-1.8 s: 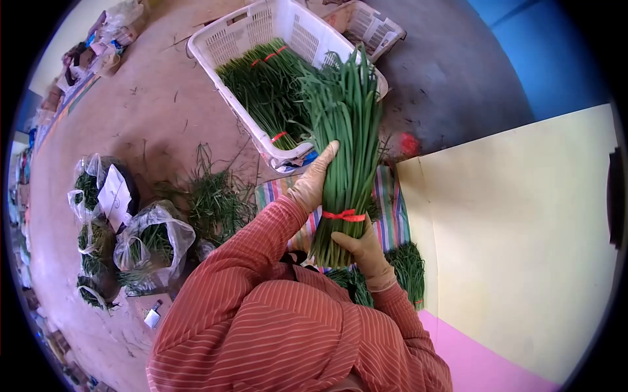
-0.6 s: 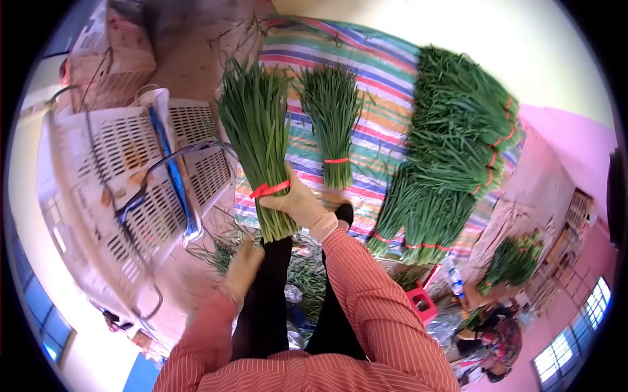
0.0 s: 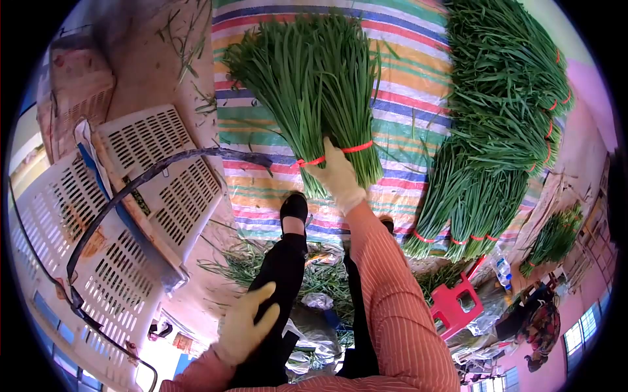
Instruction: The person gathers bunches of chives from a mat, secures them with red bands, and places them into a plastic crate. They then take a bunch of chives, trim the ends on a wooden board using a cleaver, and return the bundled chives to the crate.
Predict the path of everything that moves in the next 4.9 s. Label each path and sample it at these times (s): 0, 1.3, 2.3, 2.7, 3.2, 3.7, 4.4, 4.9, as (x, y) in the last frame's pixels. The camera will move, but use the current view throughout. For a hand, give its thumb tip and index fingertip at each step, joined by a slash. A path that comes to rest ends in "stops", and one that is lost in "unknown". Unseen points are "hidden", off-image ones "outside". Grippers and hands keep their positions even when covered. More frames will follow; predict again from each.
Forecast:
chive bunch with red band: (292, 103) (293, 100) (298, 101) (264, 123) (277, 98) (267, 72) stops
chive bunch with red band: (347, 98) (343, 101) (341, 94) (329, 63) stops
chive bunch with red band: (437, 196) (437, 196) (437, 196) (437, 196) (437, 196) (441, 200) (529, 221) (446, 141)
left hand: (275, 307)/(270, 287) (349, 155)/(359, 133) (314, 137)/(289, 120) (252, 165)/(272, 143) (308, 140)/(310, 121) (352, 120)/(334, 118) (547, 212)/(539, 216) (454, 102)/(466, 114)
right hand: (308, 169)/(328, 135) (344, 59)/(336, 51) (337, 141)/(368, 105) (309, 168)/(318, 134) (442, 224)/(458, 216) (416, 234)/(451, 225) (516, 268)/(522, 228) (471, 200)/(534, 169)

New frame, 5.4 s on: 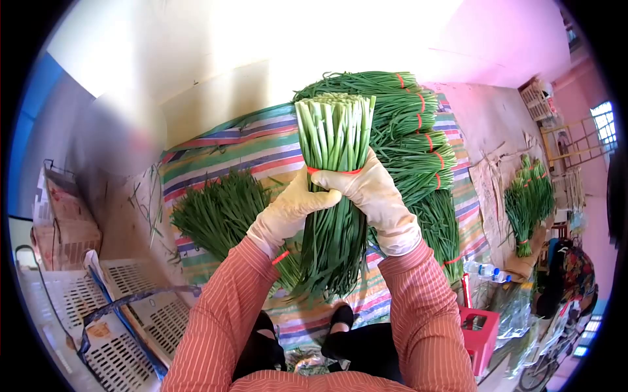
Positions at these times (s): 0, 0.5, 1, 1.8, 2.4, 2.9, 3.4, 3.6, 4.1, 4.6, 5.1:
chive bunch with red band: (335, 191) (385, 195) hidden hidden hidden hidden hidden hidden hidden (85, 368) (114, 351)

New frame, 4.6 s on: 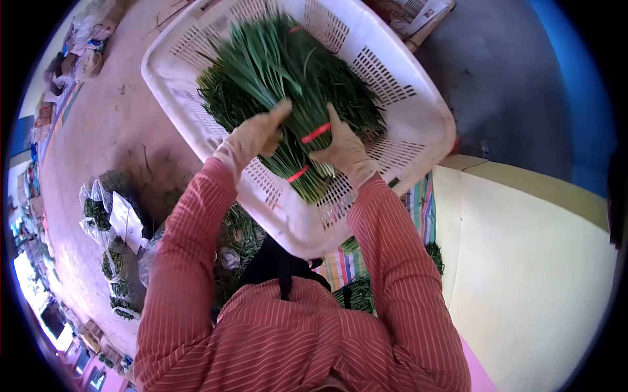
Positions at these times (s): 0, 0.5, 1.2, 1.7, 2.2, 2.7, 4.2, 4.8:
chive bunch with red band: (292, 93) (306, 120) hidden hidden hidden hidden hidden hidden
chive bunch with red band: hidden hidden hidden (381, 296) (381, 296) (384, 296) (461, 378) (467, 368)
left hand: (284, 109)/(284, 128) (305, 139)/(321, 116) (323, 129)/(329, 106) (414, 298)/(429, 285) (502, 337)/(505, 347) (530, 320)/(532, 334) outside outside/(491, 373)
right hand: (314, 156)/(333, 106) (325, 176)/(333, 139) (357, 229)/(366, 199) (327, 337)/(330, 334) (377, 329)/(377, 327) (395, 308)/(385, 312) outside/(469, 389) (470, 386)/(479, 386)

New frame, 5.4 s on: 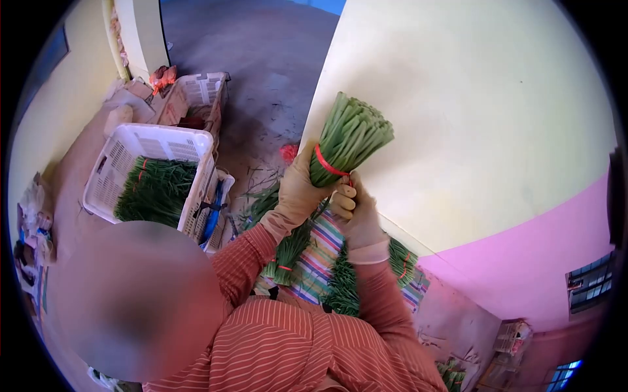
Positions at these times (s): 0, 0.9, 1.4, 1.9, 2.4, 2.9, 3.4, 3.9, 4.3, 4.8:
chive bunch with red band: (329, 171) (319, 188) (266, 200) (251, 205) (262, 216) (245, 220) (220, 221) (199, 214) (174, 196) (141, 147)
left hand: (341, 182)/(321, 143) (256, 197)/(277, 214) (243, 182)/(274, 180) (245, 213)/(260, 206) (256, 243)/(260, 232) (239, 236)/(248, 223) (194, 221)/(203, 211) (166, 213)/(176, 206) (162, 197)/(175, 189) (116, 144)/(124, 141)
right hand: (351, 176)/(339, 191) (314, 196)/(299, 168) (296, 237)/(274, 219) (306, 239)/(312, 225) (276, 253)/(273, 236) (281, 281)/(275, 241) (290, 226)/(289, 207) (262, 212)/(263, 199) (187, 218)/(182, 185) (132, 161)/(135, 137)

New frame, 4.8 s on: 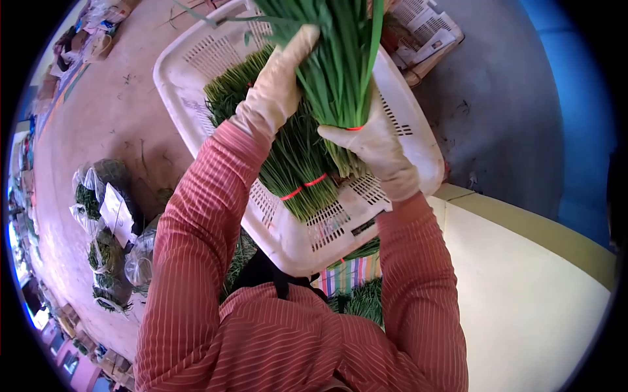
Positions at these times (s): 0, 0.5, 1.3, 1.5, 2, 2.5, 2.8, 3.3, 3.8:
chive bunch with red band: (339, 69) (313, 114) (332, 140) (325, 138) (323, 142) (324, 133) (323, 139) (328, 140) hidden
left hand: (305, 43)/(321, 40) (321, 141)/(320, 136) (327, 127)/(339, 113) (327, 128)/(338, 113) (324, 131)/(333, 118) (323, 130)/(334, 117) (322, 132)/(333, 119) (339, 137)/(348, 120) (428, 257)/(445, 247)
right hand: (323, 131)/(357, 66) (329, 172)/(341, 144) (328, 173)/(328, 166) (324, 176)/(326, 162) (322, 176)/(326, 165) (339, 150)/(338, 164) (334, 154)/(331, 168) (324, 163)/(328, 159) (342, 328)/(344, 321)

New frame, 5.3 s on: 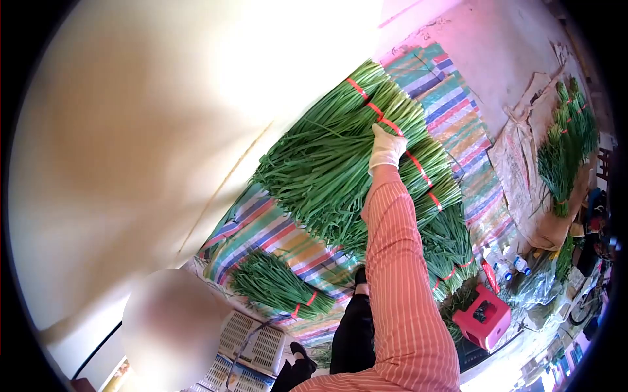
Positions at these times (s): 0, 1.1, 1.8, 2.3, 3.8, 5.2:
chive bunch with red band: (358, 152) hidden outside outside outside outside

